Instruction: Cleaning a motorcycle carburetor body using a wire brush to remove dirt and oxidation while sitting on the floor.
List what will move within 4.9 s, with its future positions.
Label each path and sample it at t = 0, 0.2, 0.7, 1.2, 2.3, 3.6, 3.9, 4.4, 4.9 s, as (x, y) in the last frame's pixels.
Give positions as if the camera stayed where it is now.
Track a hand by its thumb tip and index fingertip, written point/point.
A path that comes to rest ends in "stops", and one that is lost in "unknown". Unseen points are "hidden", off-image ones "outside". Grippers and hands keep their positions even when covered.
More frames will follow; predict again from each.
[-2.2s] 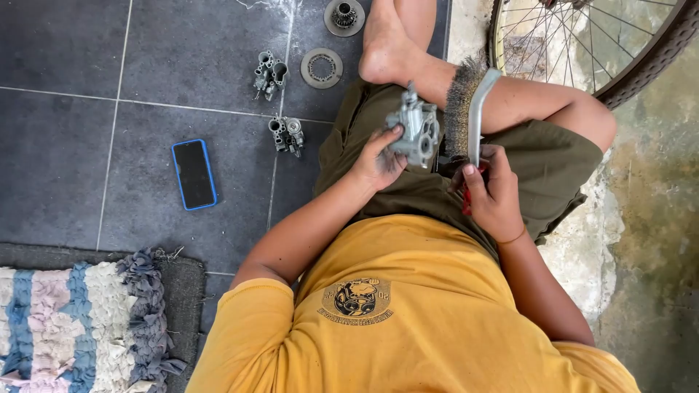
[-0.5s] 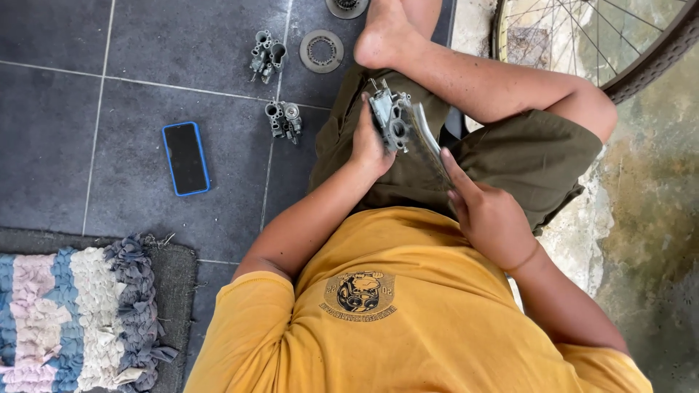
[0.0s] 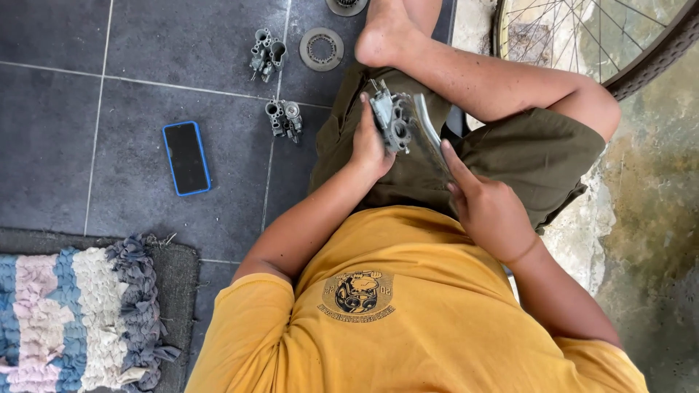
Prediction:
silver carburetor body: (390, 119) (390, 121) (402, 127) (408, 138) (404, 131) (409, 131) (404, 136) (407, 140) (400, 137)
wire brush with red handle: (434, 144) (419, 110) (401, 113) (413, 119) (439, 146) (439, 155) (438, 131) (438, 138) (452, 133)
left hand: (366, 90)/(390, 103) (365, 89)/(389, 102) (376, 93)/(390, 101) (392, 90)/(392, 101) (383, 100)/(404, 110) (399, 92)/(401, 104) (381, 108)/(405, 112) (387, 106)/(407, 118) (379, 105)/(411, 114)
right hand: (454, 190)/(443, 146) (440, 161)/(429, 116) (429, 163)/(413, 124) (442, 172)/(427, 134) (467, 149)/(484, 142) (461, 148)/(472, 139) (469, 121)/(486, 120) (461, 151)/(481, 155) (474, 141)/(489, 137)

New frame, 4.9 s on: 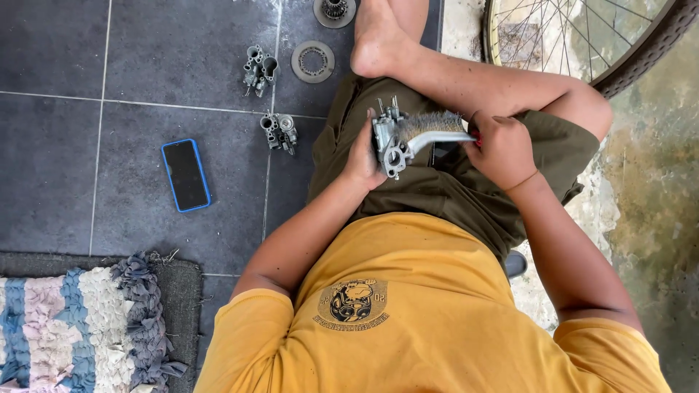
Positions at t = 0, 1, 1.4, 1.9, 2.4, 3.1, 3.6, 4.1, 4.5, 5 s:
wire brush with red handle: (442, 133) (442, 148) (421, 176) (436, 160) (414, 179) (426, 160) (411, 169) (409, 153) (426, 145) (414, 165)
left hand: (369, 111)/(401, 117) (385, 105)/(396, 110) (390, 96)/(388, 108) (380, 104)/(397, 109) (371, 108)/(395, 113) (374, 102)/(384, 113) (389, 131)/(376, 98) (380, 96)/(392, 105) (364, 113)/(392, 113) (371, 110)/(389, 113)
right hand: (465, 140)/(479, 135) (477, 136)/(485, 132) (454, 150)/(455, 156) (468, 142)/(468, 139) (446, 163)/(442, 155) (455, 152)/(456, 143) (447, 156)/(446, 150) (446, 155)/(453, 145) (458, 143)/(476, 136) (447, 159)/(451, 148)

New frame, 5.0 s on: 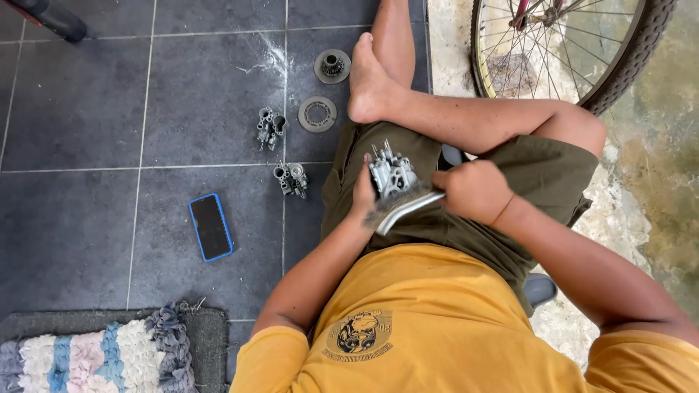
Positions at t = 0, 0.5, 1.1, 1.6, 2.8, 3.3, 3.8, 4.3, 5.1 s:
wire brush with red handle: (412, 204) (421, 183) (422, 184) (437, 176) (426, 180) (432, 168) (400, 220) (414, 206) (421, 196)
left hand: (367, 159)/(385, 160) (366, 157)/(389, 156) (377, 151)/(384, 149) (373, 150)/(385, 147) (377, 155)/(387, 149) (376, 153)/(384, 149) (371, 157)/(387, 157) (368, 154)/(389, 157) (368, 154)/(398, 153)
right hand: (442, 196)/(444, 185) (454, 179)/(459, 168) (448, 184)/(451, 173) (455, 180)/(467, 172) (451, 180)/(456, 170) (450, 171)/(461, 160) (425, 208)/(423, 197) (444, 204)/(442, 188) (446, 195)/(441, 177)

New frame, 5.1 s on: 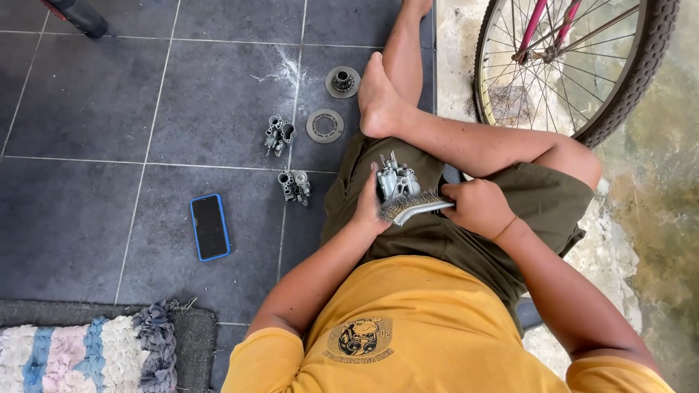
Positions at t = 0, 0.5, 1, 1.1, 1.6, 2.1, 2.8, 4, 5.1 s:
wire brush with red handle: (423, 206) (421, 217) (448, 202) (429, 217) (426, 217) (424, 212) (428, 204) (432, 200) (439, 186)
left hand: (374, 163)/(402, 164) (380, 163)/(401, 165) (381, 155)/(382, 166) (376, 160)/(393, 157) (373, 159)/(395, 162) (372, 150)/(387, 154) (382, 148)/(379, 160) (387, 155)/(386, 165) (390, 156)/(394, 161)
right hand: (447, 206)/(443, 189) (448, 217)/(444, 199) (471, 204)/(477, 195) (457, 209)/(459, 199) (449, 217)/(453, 203) (451, 206)/(445, 193) (452, 207)/(459, 196) (456, 206)/(466, 198) (458, 191)/(473, 188)

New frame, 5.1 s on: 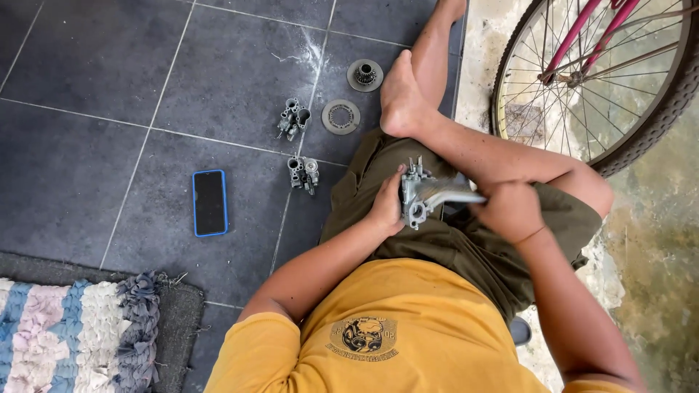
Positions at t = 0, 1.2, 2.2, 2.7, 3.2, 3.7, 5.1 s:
wire brush with red handle: (454, 195) (441, 216) (434, 226) (432, 227) (458, 197) (441, 220) (431, 228)
left hand: (417, 157)/(415, 163) (417, 149)/(409, 164) (415, 155)/(409, 160) (409, 163)/(413, 159) (412, 162)/(423, 160) (413, 151)/(402, 162) (402, 161)/(414, 170)
right hand: (473, 203)/(489, 202) (465, 220)/(470, 211) (458, 224)/(459, 215) (453, 225)/(459, 216) (479, 205)/(491, 201) (463, 224)/(468, 214) (453, 231)/(455, 221)

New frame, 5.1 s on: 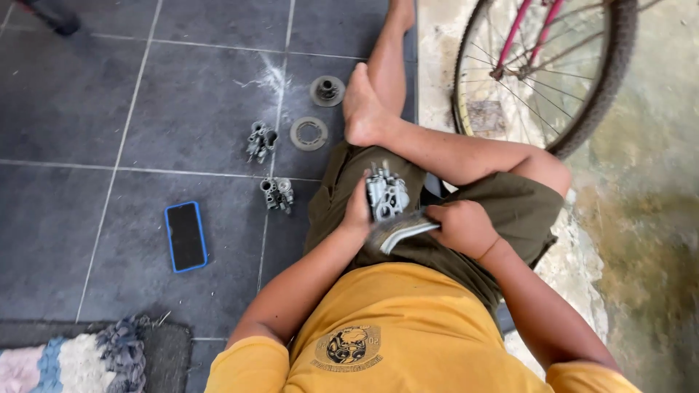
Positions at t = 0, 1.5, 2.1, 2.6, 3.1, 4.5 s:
silver carburetor body: (387, 194) (370, 192) (373, 193) (381, 186) (403, 172) (402, 170)
wire brush with red handle: (411, 228) (454, 221) (454, 218) (477, 209) (438, 187) (428, 184)
left hand: (372, 167)/(386, 174) (352, 165)/(383, 167) (361, 164)/(390, 165) (369, 154)/(396, 156) (390, 139)/(410, 142) (391, 152)/(391, 154)
right hand: (433, 228)/(433, 217) (479, 249)/(478, 230) (475, 244)/(470, 226) (475, 229)/(492, 226) (464, 198)/(476, 196) (459, 186)/(468, 178)

